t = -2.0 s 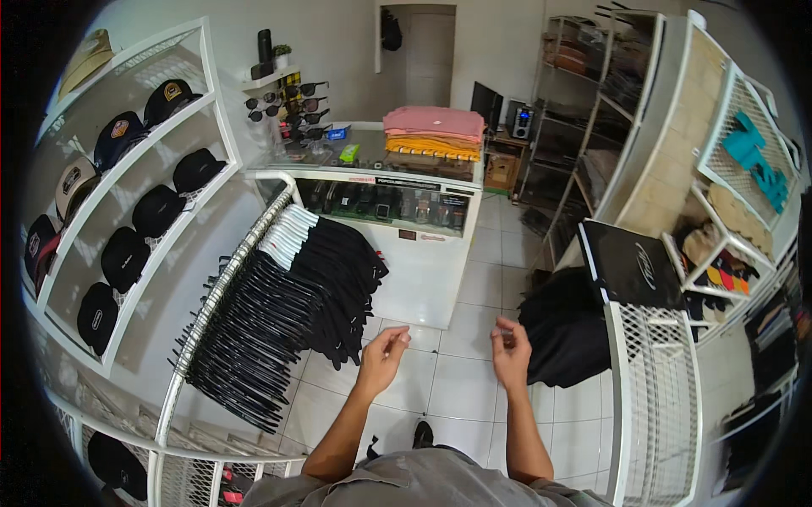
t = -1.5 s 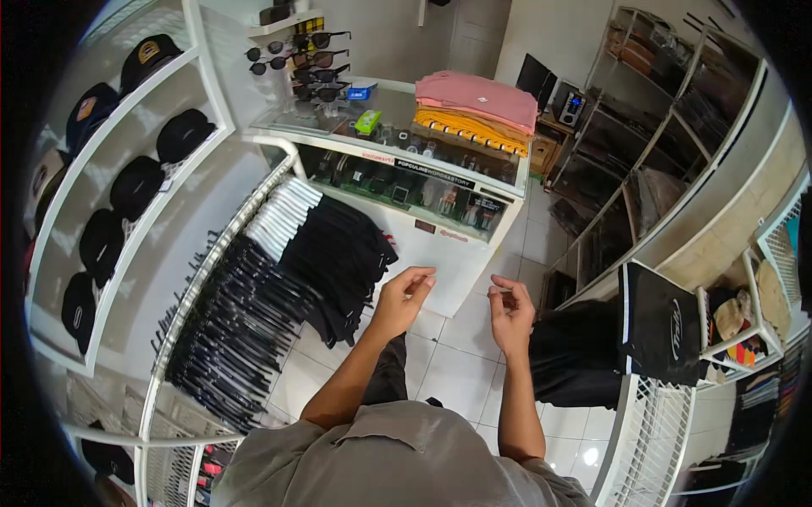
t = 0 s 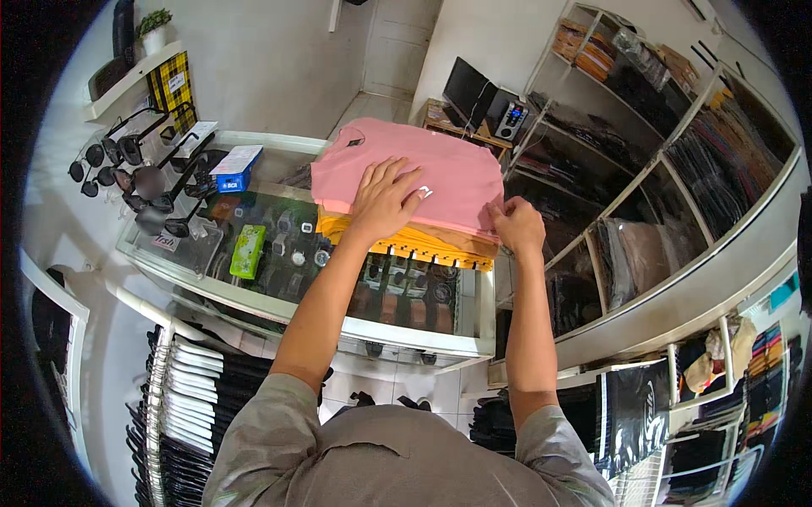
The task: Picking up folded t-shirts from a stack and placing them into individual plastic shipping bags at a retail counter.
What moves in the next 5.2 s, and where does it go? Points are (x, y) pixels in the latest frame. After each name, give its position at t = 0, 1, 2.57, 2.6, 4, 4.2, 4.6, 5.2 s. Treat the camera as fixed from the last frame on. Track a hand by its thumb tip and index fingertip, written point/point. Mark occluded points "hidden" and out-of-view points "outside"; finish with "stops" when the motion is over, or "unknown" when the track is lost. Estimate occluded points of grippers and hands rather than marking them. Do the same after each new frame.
pink folded t-shirt: (410, 172) (428, 168) (414, 310) (412, 315) outside outside stops
left hand: (424, 193)/(419, 168) (372, 193)/(388, 170) (348, 309)/(337, 299) (347, 317)/(335, 309) outside outside outside (608, 446)/(609, 439)
right hand: (494, 203)/(507, 206) (489, 185)/(492, 187) (406, 361)/(422, 348) (401, 365)/(423, 348) unknown

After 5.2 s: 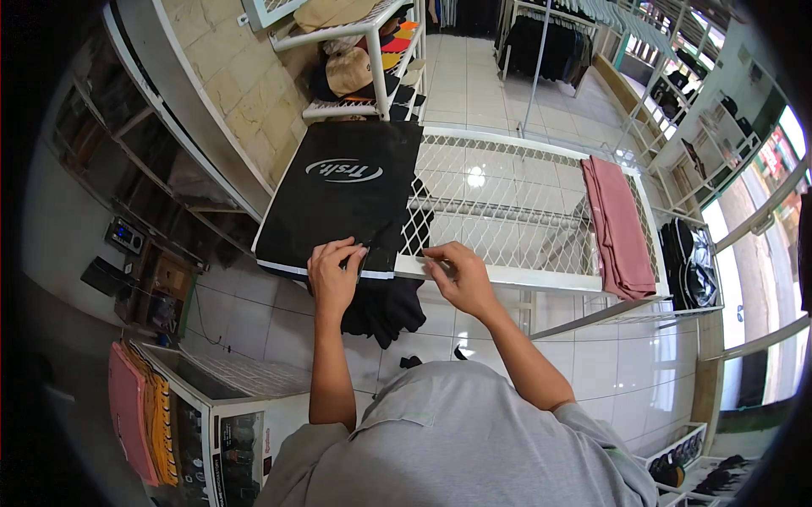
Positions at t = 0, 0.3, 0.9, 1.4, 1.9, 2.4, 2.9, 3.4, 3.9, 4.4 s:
pink folded t-shirt: (618, 226) (618, 226) (618, 226) (618, 226) (622, 229) (617, 214) (640, 256) (640, 239) (633, 262) (630, 270)
black plastic shipping bag with logo: (340, 196) (347, 198) (456, 212) (507, 212) (513, 214) stops
left hand: (363, 249)/(357, 243) (360, 238)/(357, 232) (432, 269)/(425, 236) (489, 282)/(486, 255) (495, 275)/(496, 255) (593, 329)/(591, 313) (614, 296)/(616, 297) (608, 305)/(613, 306) (606, 307)/(610, 303) (614, 309)/(617, 303)
right hand: (429, 266)/(428, 256) (401, 206)/(411, 217) (528, 179)/(524, 181) (569, 277)/(596, 259) (610, 289)/(629, 276) (622, 267)/(630, 250) (647, 291)/(659, 268) (637, 292)/(652, 261) (649, 300)/(662, 287) (641, 307)/(662, 289)

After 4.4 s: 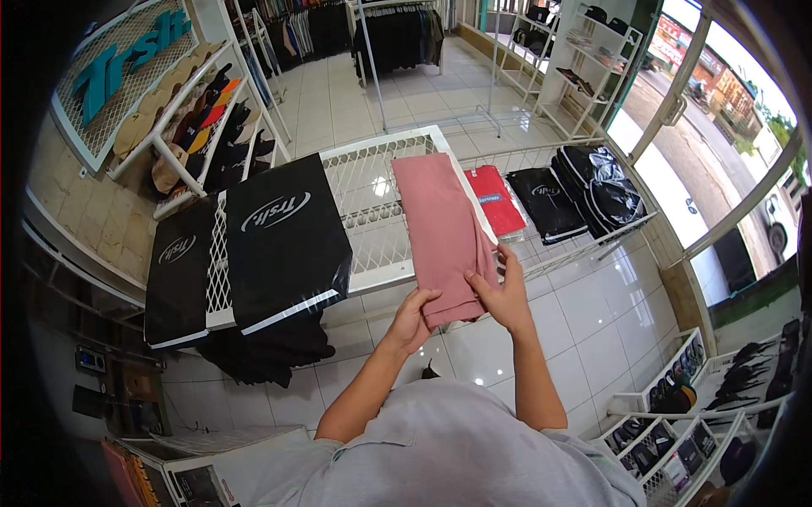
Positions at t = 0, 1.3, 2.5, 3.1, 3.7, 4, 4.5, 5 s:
pink folded t-shirt: (444, 237) (378, 282) (321, 345) (299, 333) (288, 297) (282, 260) (318, 216) (319, 234)
black plastic shipping bag with logo: (287, 241) (288, 238) (292, 221) (284, 219) (249, 225) (242, 228) (230, 226) (241, 222)
left hand: (434, 288)/(447, 278) (279, 309)/(276, 294) (274, 269)/(276, 269) (260, 244)/(260, 243) (247, 256)/(245, 250) (240, 251)/(241, 248) (240, 238)/(241, 237) (264, 224)/(265, 223)
right hand: (474, 272)/(503, 240) (457, 343)/(426, 305) (395, 400)/(366, 366) (373, 377)/(339, 349) (306, 324)/(306, 298) (298, 278)/(292, 261) (326, 202)/(315, 187) (311, 220)/(291, 208)

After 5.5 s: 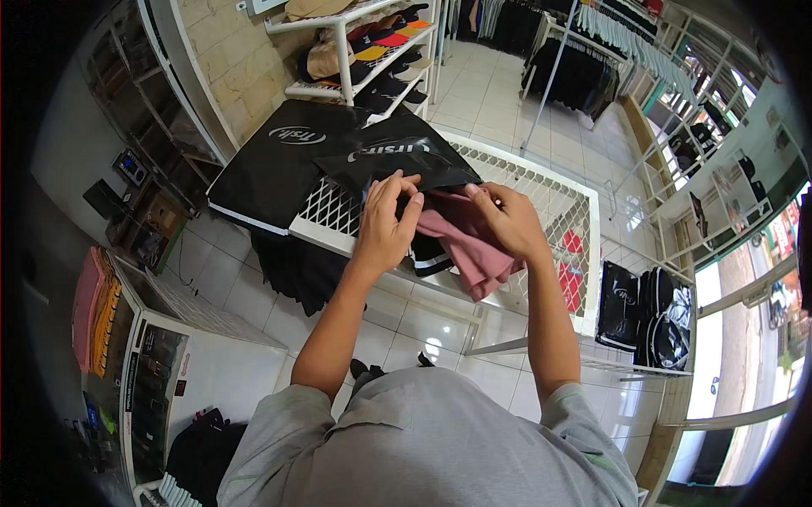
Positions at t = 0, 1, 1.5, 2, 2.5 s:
pink folded t-shirt: (459, 231) (446, 265) (418, 265) (439, 260) (412, 281)
black plastic shipping bag with logo: (400, 161) (406, 195) (395, 198) (393, 202) (392, 205)
left hand: (417, 197)/(413, 195) (385, 278)/(392, 272) (373, 291)/(382, 273) (349, 286)/(364, 274) (346, 273)/(341, 256)
right hand: (467, 202)/(478, 199) (448, 317)/(449, 275) (423, 279)/(410, 260) (411, 281)/(410, 271) (470, 266)/(477, 268)

